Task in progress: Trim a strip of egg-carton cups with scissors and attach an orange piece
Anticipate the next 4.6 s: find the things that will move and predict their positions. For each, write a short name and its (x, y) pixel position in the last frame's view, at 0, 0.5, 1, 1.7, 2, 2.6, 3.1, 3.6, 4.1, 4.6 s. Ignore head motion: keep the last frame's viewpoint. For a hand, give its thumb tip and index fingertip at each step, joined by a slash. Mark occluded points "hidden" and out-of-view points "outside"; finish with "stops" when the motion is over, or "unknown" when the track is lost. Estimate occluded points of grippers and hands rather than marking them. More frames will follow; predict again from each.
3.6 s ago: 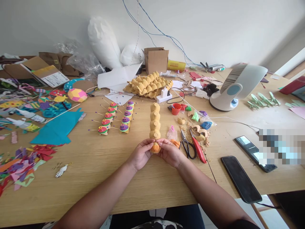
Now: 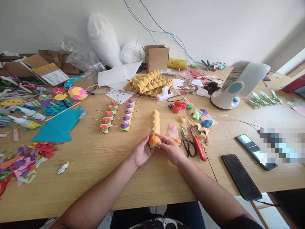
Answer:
left hand: (150, 135)/(152, 134) (154, 139)/(155, 134) (156, 140)/(157, 135) (155, 140)/(155, 133) (156, 141)/(156, 133) (154, 140)/(155, 135) (155, 139)/(155, 136) (154, 139)/(155, 134) stops
right hand: (157, 142)/(154, 134) (155, 144)/(156, 137) (154, 145)/(158, 138) (162, 137)/(158, 134) (161, 137)/(159, 135) (158, 140)/(157, 136) (155, 143)/(156, 137) stops

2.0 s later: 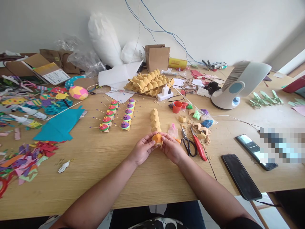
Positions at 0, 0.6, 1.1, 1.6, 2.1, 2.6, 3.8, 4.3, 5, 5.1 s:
yellow egg-carton strip with orange tip: (155, 127) (157, 125) (157, 124) (156, 125) (155, 125) (154, 124) (156, 120) (157, 117) stops
left hand: (156, 141)/(156, 132) (155, 139)/(156, 134) (155, 138)/(155, 135) (154, 138)/(155, 134) (154, 138)/(155, 132) (153, 137)/(154, 133) stops
right hand: (162, 136)/(160, 134) (159, 139)/(158, 135) (156, 142)/(156, 137) (156, 142)/(157, 136) (158, 140)/(158, 134) (158, 142)/(158, 135) (154, 144)/(156, 135) stops

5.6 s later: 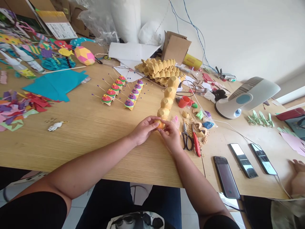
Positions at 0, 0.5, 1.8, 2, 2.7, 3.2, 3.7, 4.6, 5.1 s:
yellow egg-carton strip with orange tip: (167, 102) (166, 104) (161, 112) (161, 112) (166, 106) (166, 103) (166, 102) (165, 103) (164, 106)
left hand: (158, 122)/(159, 119) (154, 118)/(159, 118) (160, 126)/(160, 117) (160, 126)/(160, 118) (159, 125)/(157, 120) (159, 124)/(155, 124) (161, 125)/(155, 124) (160, 124)/(155, 123) (159, 123)/(156, 122)
right hand: (158, 128)/(159, 121) (158, 128)/(160, 121) (166, 123)/(164, 119) (163, 125)/(163, 120) (167, 125)/(168, 122) stops

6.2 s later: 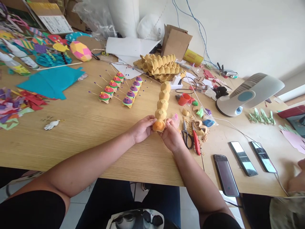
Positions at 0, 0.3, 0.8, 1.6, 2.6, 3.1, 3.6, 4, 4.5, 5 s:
yellow egg-carton strip with orange tip: (163, 106) (161, 109) (159, 110) (159, 105) (160, 102) (160, 104) (160, 104) (161, 102) (161, 100) (163, 99)
left hand: (157, 119)/(155, 119) (156, 116)/(155, 118) (156, 115)/(154, 118) (159, 123)/(153, 116) (159, 122)/(155, 116) (160, 123)/(156, 114) (160, 124)/(156, 113) (159, 122)/(154, 112) (157, 119)/(152, 113) (156, 119)/(151, 116)
right hand: (166, 121)/(168, 123) (161, 125)/(167, 123) (160, 126)/(167, 123) (161, 125)/(163, 117) (162, 124)/(163, 118) stops

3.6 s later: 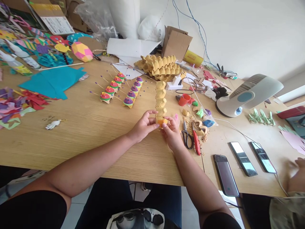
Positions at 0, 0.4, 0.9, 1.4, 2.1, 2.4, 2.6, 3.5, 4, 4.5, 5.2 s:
yellow egg-carton strip with orange tip: (161, 104) (162, 103) (162, 101) (164, 100) (164, 101) (166, 101) (165, 100) (165, 101) (163, 103) stops
left hand: (161, 124)/(157, 113) (160, 122)/(155, 113) (158, 119)/(153, 113) (157, 119)/(151, 116) (159, 124)/(157, 119) (160, 126)/(158, 119) (160, 126)/(158, 119) (160, 126)/(159, 116) (160, 125)/(159, 115) (160, 122)/(161, 116) (161, 124)/(160, 117)
right hand: (163, 123)/(164, 118) (161, 124)/(163, 119) (161, 126)/(162, 119) (162, 123)/(163, 120) (165, 124)/(168, 123) stops

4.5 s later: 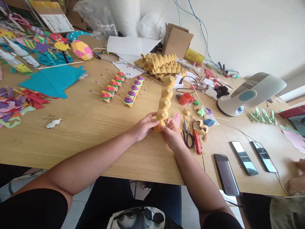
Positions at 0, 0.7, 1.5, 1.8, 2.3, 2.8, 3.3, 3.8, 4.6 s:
yellow egg-carton strip with orange tip: (164, 103) (164, 102) (164, 103) (164, 102) (162, 107) (161, 110) (162, 109) (162, 110) (163, 112)
right hand: (161, 126)/(168, 123) (161, 124)/(169, 125) (163, 124)/(168, 124) (162, 124)/(167, 124) (165, 121)/(167, 121) (161, 124)/(162, 116) (159, 125)/(161, 117) (160, 123)/(162, 117) (162, 122)/(161, 119)

